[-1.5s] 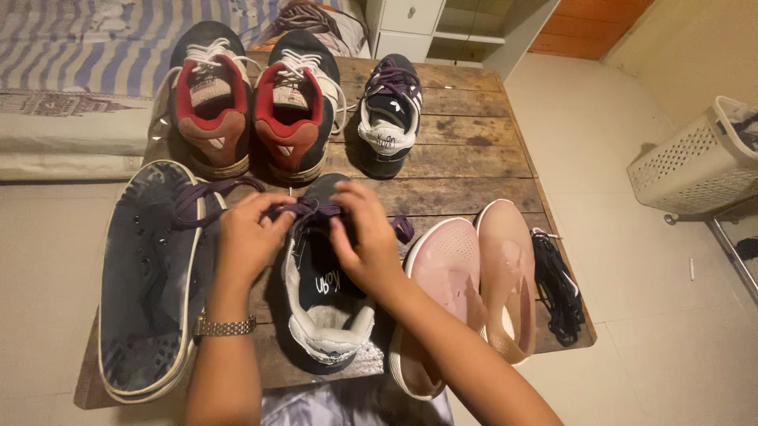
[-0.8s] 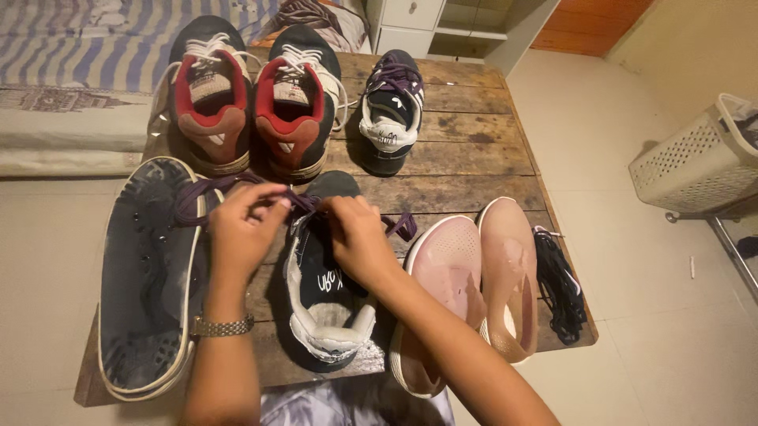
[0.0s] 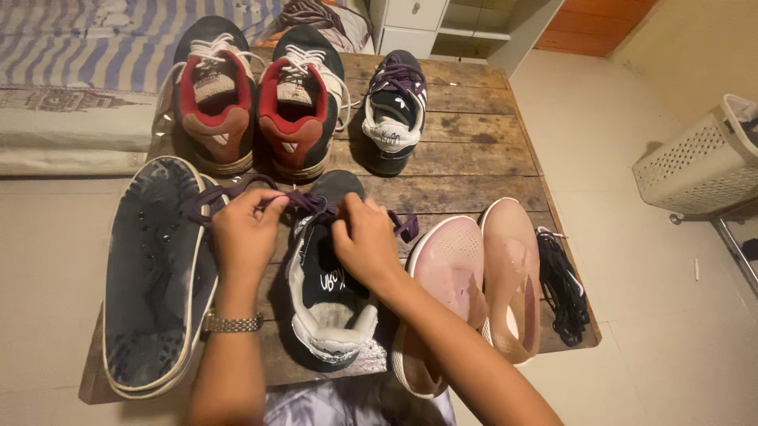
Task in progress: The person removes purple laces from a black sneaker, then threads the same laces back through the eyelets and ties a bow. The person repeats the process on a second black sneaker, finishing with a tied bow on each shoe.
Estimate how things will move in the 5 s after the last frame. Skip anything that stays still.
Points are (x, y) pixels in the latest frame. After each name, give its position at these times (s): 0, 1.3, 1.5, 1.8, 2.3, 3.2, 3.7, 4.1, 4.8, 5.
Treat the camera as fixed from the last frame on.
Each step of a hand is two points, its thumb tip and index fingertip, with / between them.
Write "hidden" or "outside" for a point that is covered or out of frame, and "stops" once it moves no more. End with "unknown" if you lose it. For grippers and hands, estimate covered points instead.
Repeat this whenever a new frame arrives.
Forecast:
purple shoelace: (302, 202) (300, 202) (300, 202) (337, 207) (337, 206) (348, 215) (247, 190) (254, 182) (311, 187) (310, 193)
left hand: (283, 202)/(276, 195) (253, 195)/(239, 175) (276, 193)/(272, 177) (329, 225)/(337, 206) (330, 230)/(335, 226) (340, 230)/(336, 214) (338, 216)/(334, 210) (342, 207)/(336, 202) (299, 181)/(291, 179) (321, 195)/(315, 163)
right hand: (342, 220)/(345, 215) (378, 214)/(396, 172) (379, 212)/(386, 166) (380, 222)/(368, 216) (389, 212)/(384, 208) (347, 233)/(355, 221) (363, 234)/(360, 227) (376, 229)/(370, 223) stops

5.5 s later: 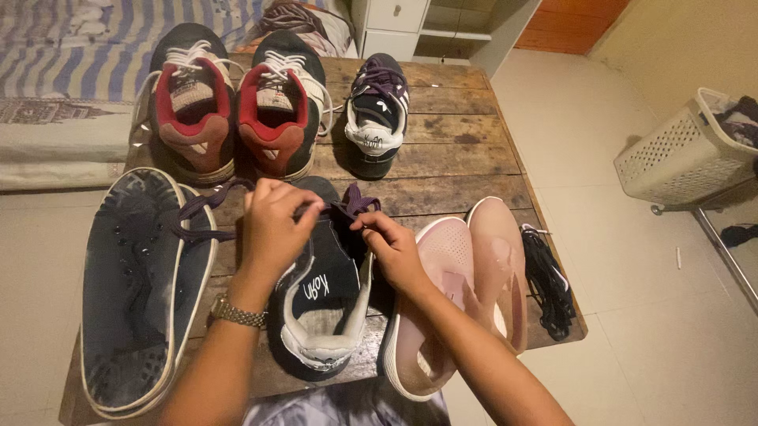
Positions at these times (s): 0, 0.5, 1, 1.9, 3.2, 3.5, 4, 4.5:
purple shoelace: (327, 208) (281, 199) (241, 189) (272, 198) (292, 197) (273, 200) (307, 204) (324, 206)
left hand: (319, 208)/(316, 205) (261, 179)/(254, 180) (326, 214)/(321, 211) (221, 178)/(221, 183) (273, 193)/(267, 193) (221, 184)/(218, 187) (323, 213)/(319, 187) (318, 208)/(315, 203)

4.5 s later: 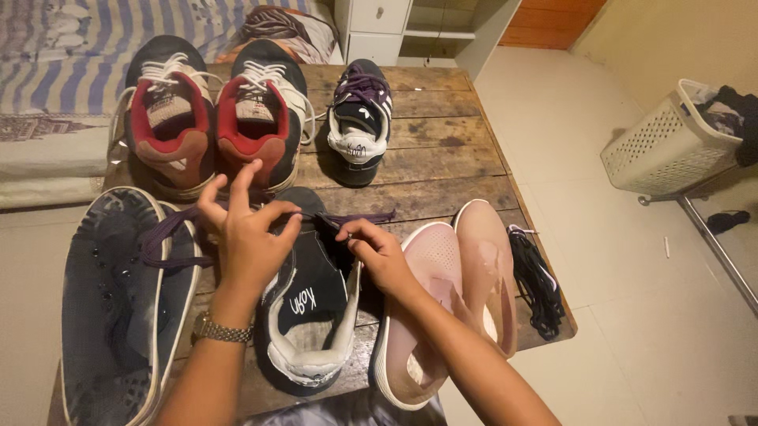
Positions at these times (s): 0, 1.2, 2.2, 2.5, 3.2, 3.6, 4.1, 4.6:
purple shoelace: (302, 218) (313, 218) (242, 206) (235, 203) (239, 216) (239, 214) (234, 214) (264, 215)
left hand: (296, 220)/(293, 216) (308, 225)/(304, 217) (195, 194)/(199, 195) (232, 201)/(213, 177) (265, 212)/(258, 208) (219, 196)/(213, 199) (211, 186)/(205, 187) (276, 224)/(262, 211)

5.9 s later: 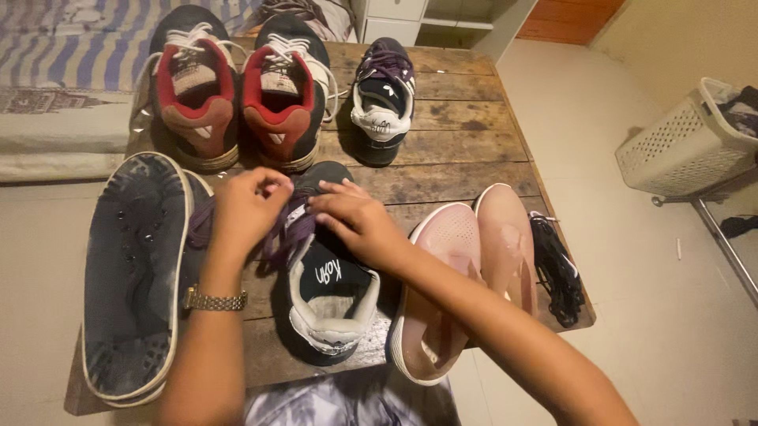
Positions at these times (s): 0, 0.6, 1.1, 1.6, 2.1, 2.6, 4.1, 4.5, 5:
purple shoelace: (288, 228) (283, 218) (310, 205) (311, 240) (246, 202) (303, 238) (304, 235) (299, 238) (309, 227)
left hand: (291, 186)/(284, 181) (252, 178)/(248, 153) (322, 206)/(300, 178) (316, 211)/(319, 192) (339, 262)/(337, 240) (331, 214)/(298, 205) (303, 198)/(298, 187) (301, 189)/(295, 185) (291, 190)/(284, 189)
right hand: (320, 221)/(313, 209) (341, 212)/(341, 207) (350, 215)/(350, 212) (348, 244)/(343, 228) (342, 221)/(339, 198) (349, 215)/(338, 201) (329, 235)/(329, 184) (324, 242)/(321, 210) (359, 209)/(355, 179)

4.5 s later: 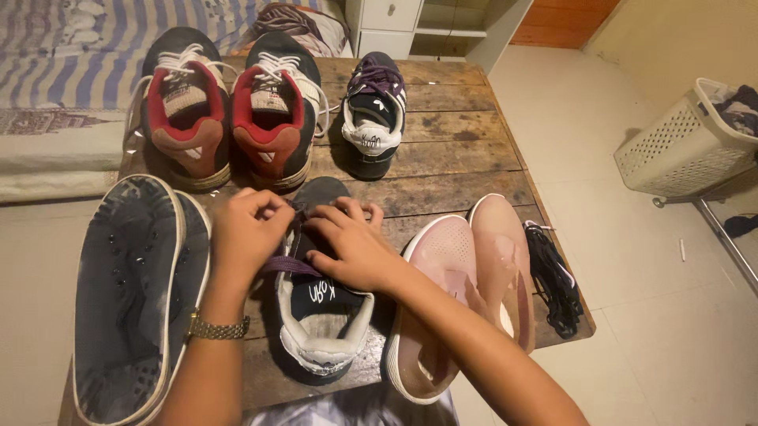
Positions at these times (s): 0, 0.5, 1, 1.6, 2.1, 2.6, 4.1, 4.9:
purple shoelace: (288, 258) (297, 247) (287, 255) (292, 252) (291, 240) (286, 251) (294, 240) (267, 234)
left hand: (287, 209)/(282, 205) (278, 209)/(271, 209) (282, 210)/(276, 212) (279, 208)/(273, 211) (278, 210)/(273, 212) (280, 210)/(273, 213) (289, 218)/(296, 197) (214, 191)/(216, 173)
right hand: (313, 261)/(309, 228) (347, 226)/(342, 197) (314, 254)/(318, 239) (320, 245)/(336, 193) (316, 253)/(319, 227) (314, 250)/(308, 206) (321, 247)/(327, 202) (321, 246)/(330, 205)

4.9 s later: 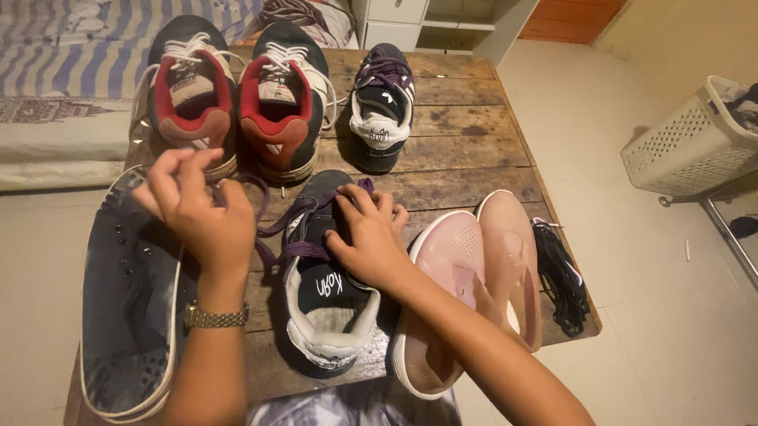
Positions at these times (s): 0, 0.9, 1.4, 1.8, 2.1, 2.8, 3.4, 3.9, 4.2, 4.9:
purple shoelace: (275, 225) (288, 229) (265, 210) (260, 219) (300, 223) (308, 234) (310, 223) (305, 232) stops
left hand: (222, 181)/(224, 163) (282, 198)/(274, 197) (163, 167)/(151, 129) (175, 169)/(150, 149) (318, 210)/(293, 198) (318, 211)/(292, 209) (295, 203)/(286, 210) (291, 202)/(282, 210) stops
right hand: (328, 238)/(338, 198) (331, 236)/(338, 200) (330, 236)/(337, 202) (330, 236)/(336, 201) (329, 238)/(334, 200) (330, 238)/(336, 199) (328, 239)/(347, 185) (332, 241)/(339, 203) (321, 252)/(312, 211) (336, 240)/(338, 195)

